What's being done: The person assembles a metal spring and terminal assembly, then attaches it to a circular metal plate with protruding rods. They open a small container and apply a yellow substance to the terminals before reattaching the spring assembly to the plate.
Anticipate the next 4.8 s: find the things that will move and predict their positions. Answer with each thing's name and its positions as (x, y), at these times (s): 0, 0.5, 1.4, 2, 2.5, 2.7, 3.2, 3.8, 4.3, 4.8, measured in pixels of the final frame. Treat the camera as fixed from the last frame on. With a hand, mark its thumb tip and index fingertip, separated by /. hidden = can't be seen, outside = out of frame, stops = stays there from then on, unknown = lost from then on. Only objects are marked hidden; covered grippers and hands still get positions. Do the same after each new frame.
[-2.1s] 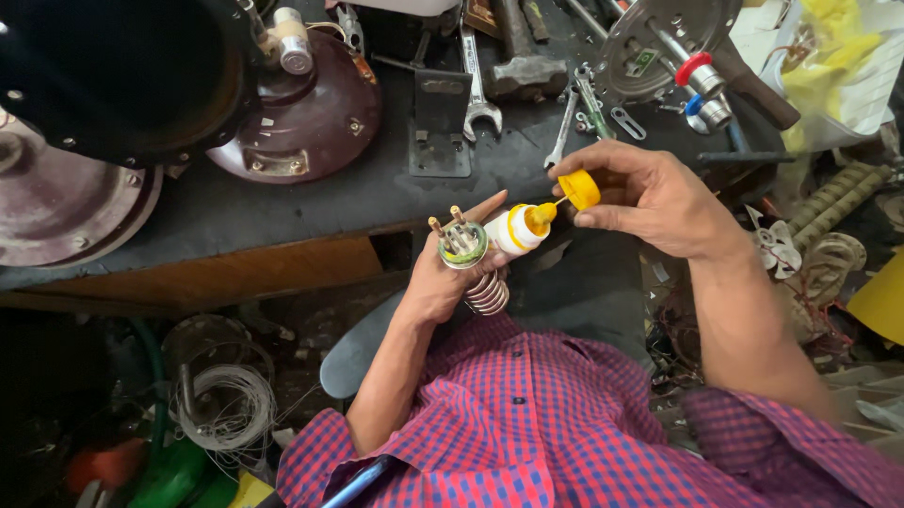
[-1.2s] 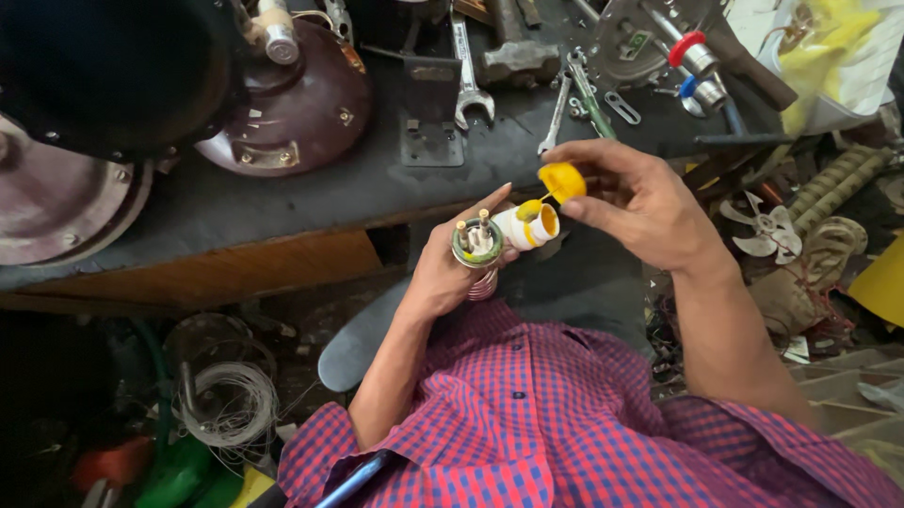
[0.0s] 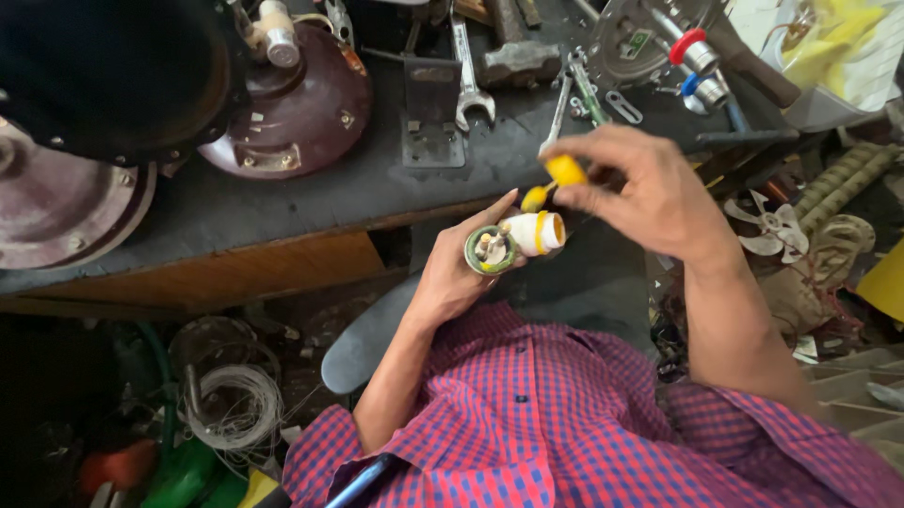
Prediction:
coiled metal heating element: (489, 254) (474, 263) (476, 259) (476, 265) (475, 265) (472, 265) (467, 265) (460, 271) (534, 260) (729, 207)
small white bottle: (535, 233) (513, 225) (514, 229) (515, 231) (512, 230) (508, 226) (553, 27) (560, 31) stops
yellow cap with applicator: (565, 171) (595, 174) (540, 216) (543, 219) (536, 216) (535, 212) (587, 6) (581, 7) stops
left hand: (527, 266)/(513, 191) (509, 256)/(498, 192) (514, 258)/(497, 191) (513, 256)/(497, 193) (512, 257)/(493, 190) (509, 254)/(490, 189) (502, 252)/(494, 203) (496, 252)/(500, 225) (578, 242)/(575, 185) (731, 201)/(720, 72)
right hand: (562, 197)/(555, 152) (584, 206)/(579, 154) (522, 214)/(557, 198) (544, 245)/(540, 194) (528, 228)/(550, 198) (533, 241)/(534, 189) (570, 49)/outside (560, 17)/outside (570, 281)/(561, 229) (696, 255)/(702, 207)

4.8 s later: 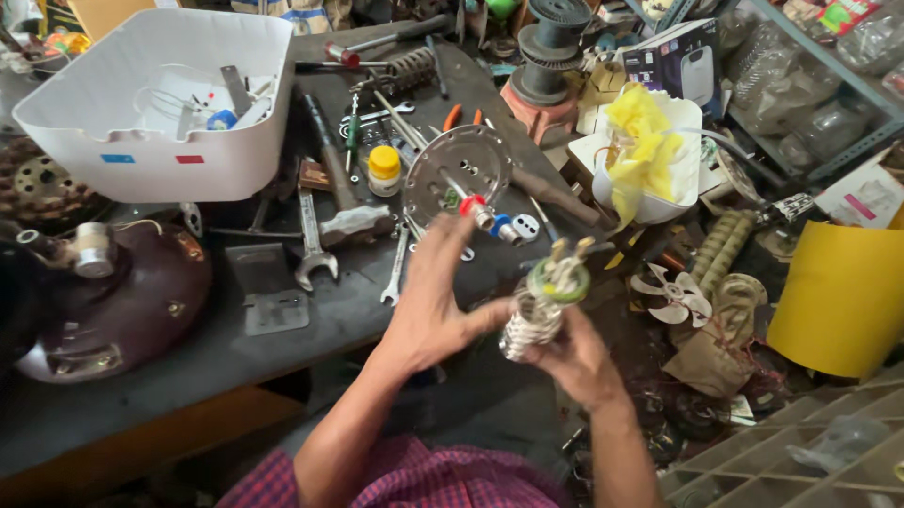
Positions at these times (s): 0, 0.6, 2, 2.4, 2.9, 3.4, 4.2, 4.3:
coiled metal heating element: (544, 301) (591, 288) (518, 348) (490, 355) (483, 366) (481, 381) (499, 351) (492, 345)
circular metal plate with pipes: (456, 176) (462, 161) (347, 360) (363, 357) (376, 360) (412, 372) (475, 353) (470, 348)
left hand: (512, 308)/(471, 207) (475, 178)/(426, 111) (355, 305)/(337, 248) (345, 315)/(342, 237) (359, 318)/(354, 239) (391, 328)/(393, 250) (415, 376)/(423, 343) (425, 379)/(433, 352)
right hand: (523, 351)/(527, 303) (573, 321)/(582, 289) (537, 398)/(530, 318) (516, 401)/(515, 355) (504, 401)/(492, 350) (507, 404)/(481, 357) (507, 397)/(494, 350) (503, 390)/(493, 355)

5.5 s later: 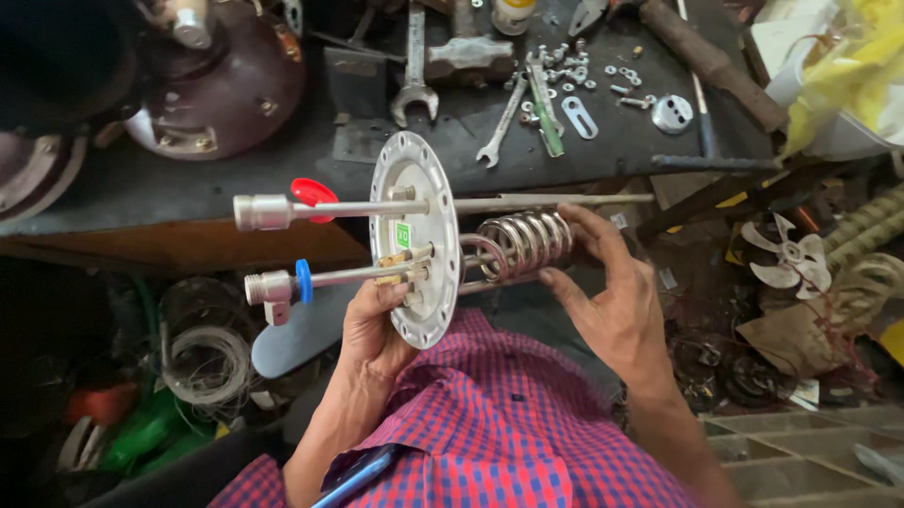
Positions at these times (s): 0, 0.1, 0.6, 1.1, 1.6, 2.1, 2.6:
coiled metal heating element: (497, 251) (491, 248) (472, 243) (466, 253) (441, 250) (452, 243) (517, 281)
circular metal plate with pipes: (415, 240) (402, 241) (384, 235) (403, 223) (382, 219) (397, 207) (470, 229)
left hand: (403, 288)/(426, 247) (395, 292)/(417, 244) (369, 287)/(394, 232) (365, 273)/(396, 225) (354, 267)/(384, 219) (360, 253)/(394, 219) (430, 261)/(470, 232)
right hand: (545, 276)/(570, 210) (539, 269)/(565, 198) (512, 264)/(540, 196) (423, 295)/(452, 198) (394, 271)/(406, 171) (411, 274)/(440, 180) (538, 326)/(544, 256)

